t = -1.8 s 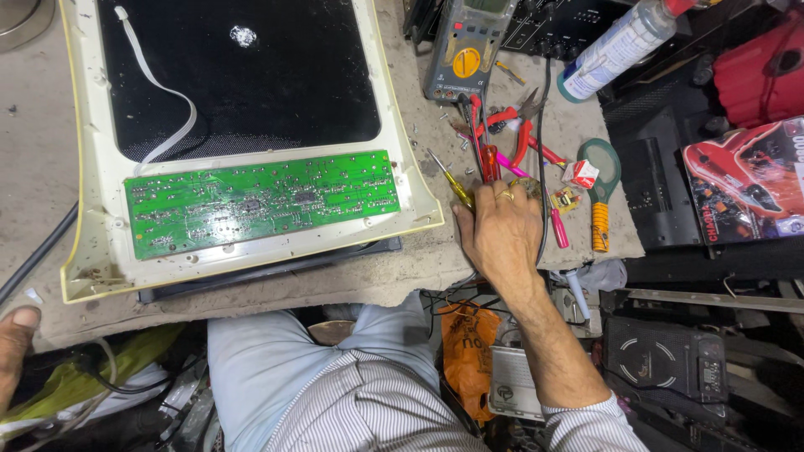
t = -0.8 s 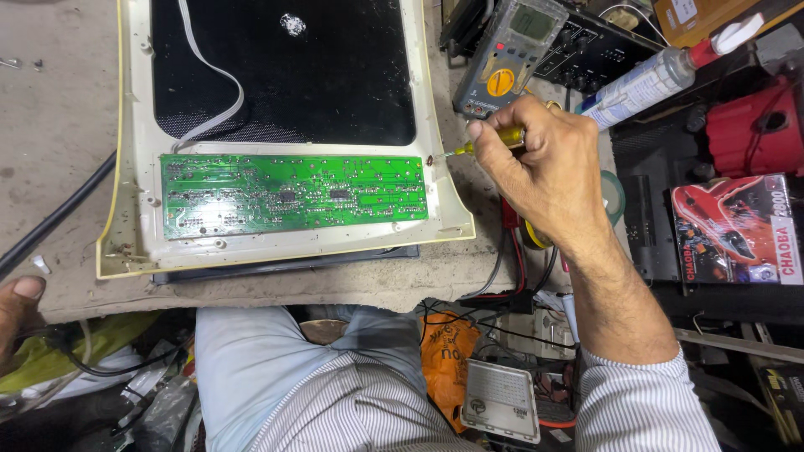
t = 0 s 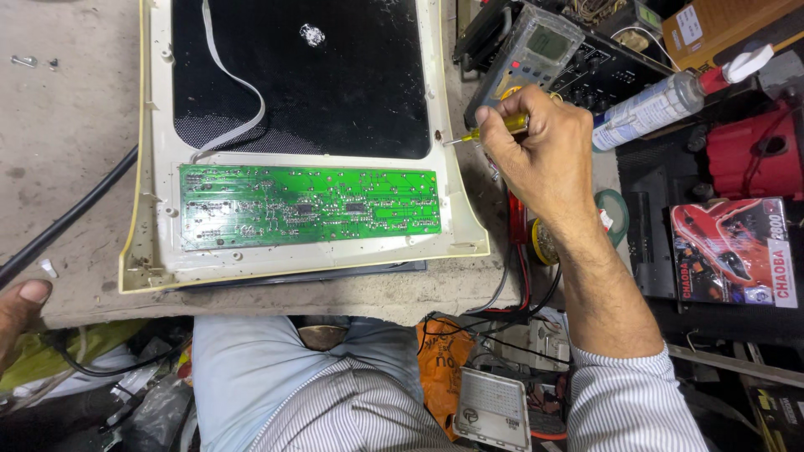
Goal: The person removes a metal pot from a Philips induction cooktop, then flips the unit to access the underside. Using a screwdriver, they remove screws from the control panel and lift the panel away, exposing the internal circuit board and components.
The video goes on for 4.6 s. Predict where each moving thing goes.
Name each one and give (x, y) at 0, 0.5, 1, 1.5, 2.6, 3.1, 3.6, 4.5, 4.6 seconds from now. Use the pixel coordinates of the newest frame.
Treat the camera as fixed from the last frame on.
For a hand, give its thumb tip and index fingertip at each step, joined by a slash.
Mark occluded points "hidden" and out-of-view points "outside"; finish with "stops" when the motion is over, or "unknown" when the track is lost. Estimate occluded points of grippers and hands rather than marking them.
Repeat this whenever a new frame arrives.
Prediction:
yellow-handled screwdriver: (482, 132) (471, 106) outside outside outside outside outside outside outside
small brown insect: (438, 134) (438, 134) (438, 134) (438, 134) (438, 134) (438, 134) (438, 134) outside (326, 1)
left hand: (48, 283)/(73, 291) (46, 291)/(60, 291) (44, 277)/(3, 268) (47, 272)/(10, 262) (81, 290)/(43, 278) (65, 278)/(23, 272) (83, 293)/(41, 292) stops
right hand: (483, 113)/(501, 124) (473, 82)/(490, 95) outside outside outside outside outside outside outside

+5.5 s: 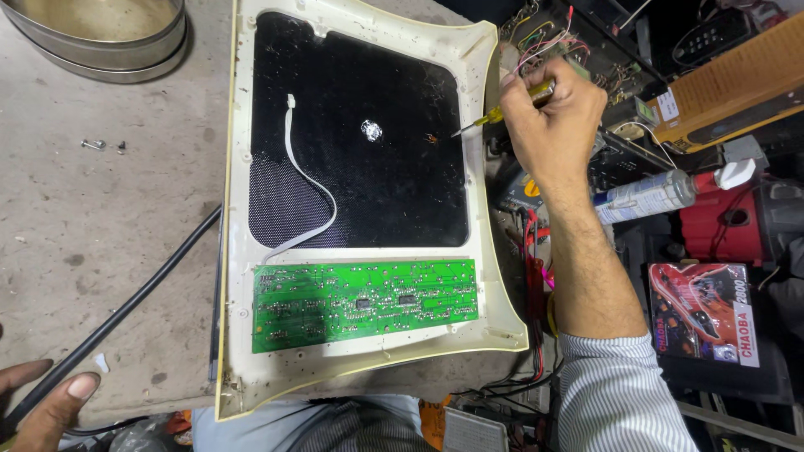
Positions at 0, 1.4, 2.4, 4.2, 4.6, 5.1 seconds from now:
yellow-handled screwdriver: (500, 112) (474, 119) (479, 148) (552, 95) (529, 69) (514, 58)
small brown insect: (431, 138) (428, 140) (435, 147) hidden hidden (450, 86)
left hand: (98, 377)/(46, 376) (101, 369)/(47, 366) (87, 373)/(49, 360) (22, 119)/outside (115, 16)/(112, 39) (244, 80)/(230, 75)
right hand: (515, 76)/(528, 96) (484, 90)/(495, 109) (489, 125)/(498, 144) (554, 82)/(558, 87) (542, 45)/(542, 62) (522, 31)/(526, 53)

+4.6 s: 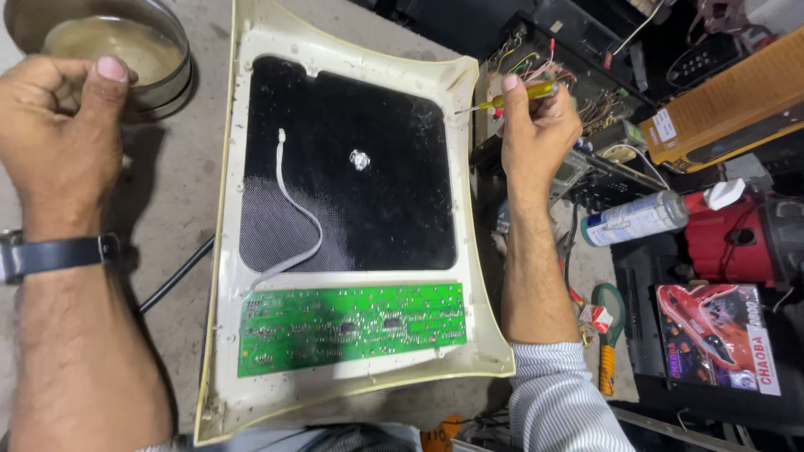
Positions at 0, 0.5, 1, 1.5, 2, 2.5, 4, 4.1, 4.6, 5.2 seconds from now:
yellow-handled screwdriver: (505, 99) (491, 89) (484, 90) (478, 89) (478, 89) (486, 89) (482, 95) (485, 97) (484, 90) (486, 89)
left hand: (120, 67)/(117, 86) (235, 118)/(224, 113) stops
right hand: (514, 77)/(516, 92) (496, 65)/(503, 84) (487, 68)/(495, 83) (480, 68)/(486, 83) (482, 69)/(487, 83) (489, 67)/(496, 83) (486, 71)/(493, 88) (488, 73)/(495, 89) (489, 68)/(495, 85) (489, 65)/(497, 81)

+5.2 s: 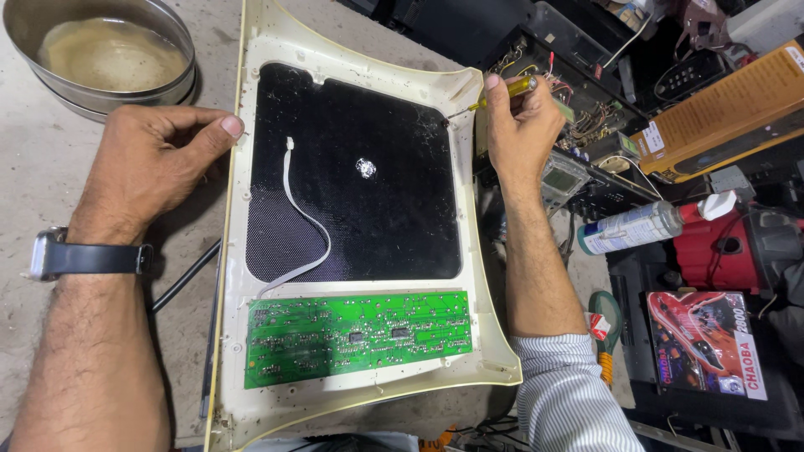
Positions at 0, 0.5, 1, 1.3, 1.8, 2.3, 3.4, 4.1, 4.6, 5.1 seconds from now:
yellow-handled screwdriver: (490, 100) (487, 100) (484, 104) (478, 104) (495, 107) (502, 106) (520, 321) (484, 314) (491, 312) (491, 312)
cream cooktop cover with black glass and green circuit board: (357, 225) (356, 225) (356, 225) (357, 225) (357, 225) (357, 225) hidden hidden (324, 228) (351, 226)
right hand: (493, 77)/(501, 93) (491, 77)/(497, 95) (485, 84)/(491, 94) (472, 88)/(480, 97) (506, 87)/(504, 104) (520, 86)/(514, 101) (534, 329)/(546, 317) (515, 344)/(522, 340) (560, 233)/(565, 228) (555, 222)/(559, 210)

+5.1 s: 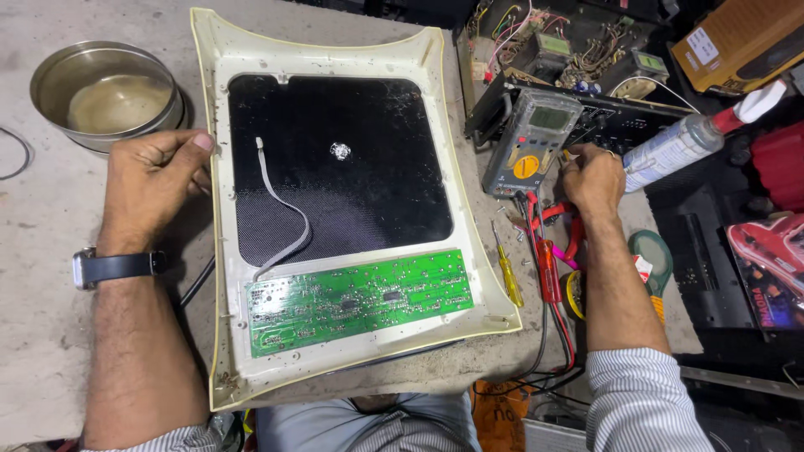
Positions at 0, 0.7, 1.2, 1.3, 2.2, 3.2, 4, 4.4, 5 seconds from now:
left hand: (207, 140)/(212, 139) (209, 138)/(212, 134) (211, 143)/(212, 136) (213, 143)/(212, 136) (212, 145)/(211, 134) (213, 141)/(213, 130) (211, 142)/(212, 132) (219, 144)/(230, 140) (206, 140)/(208, 134)
right hand: (568, 162)/(570, 148) (544, 66)/(543, 62) (428, 68)/(419, 62) (425, 71)/(416, 64) (422, 84)/(423, 76) (420, 90)/(423, 78) (426, 76)/(426, 72) (494, 123)/(513, 122) (510, 273)/(530, 273)

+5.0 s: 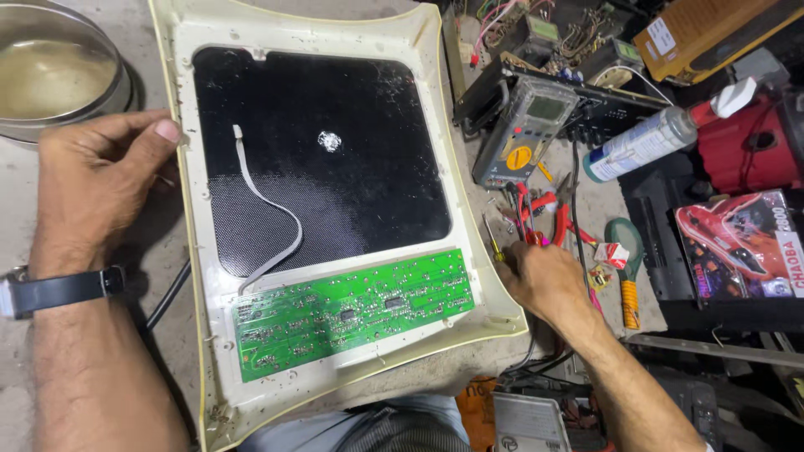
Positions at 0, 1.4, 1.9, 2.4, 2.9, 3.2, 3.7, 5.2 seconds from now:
yellow-handled screwdriver: (499, 255) (436, 108) (407, 110) (409, 109) (498, 152) hidden hidden hidden
cream cooktop cover with black glass and green circuit board: (329, 201) (332, 198) (333, 196) (334, 198) (335, 198) (335, 198) (332, 198) (298, 197)
small brown insect: hidden (381, 69) (360, 88) (345, 101) (345, 101) (345, 101) (345, 101) hidden
right hand: (501, 266)/(519, 264) (437, 117)/(444, 107) (416, 122)/(424, 108) (412, 123)/(423, 112) (498, 170)/(501, 165) (495, 209)/(503, 200) (368, 109)/(368, 100) outside

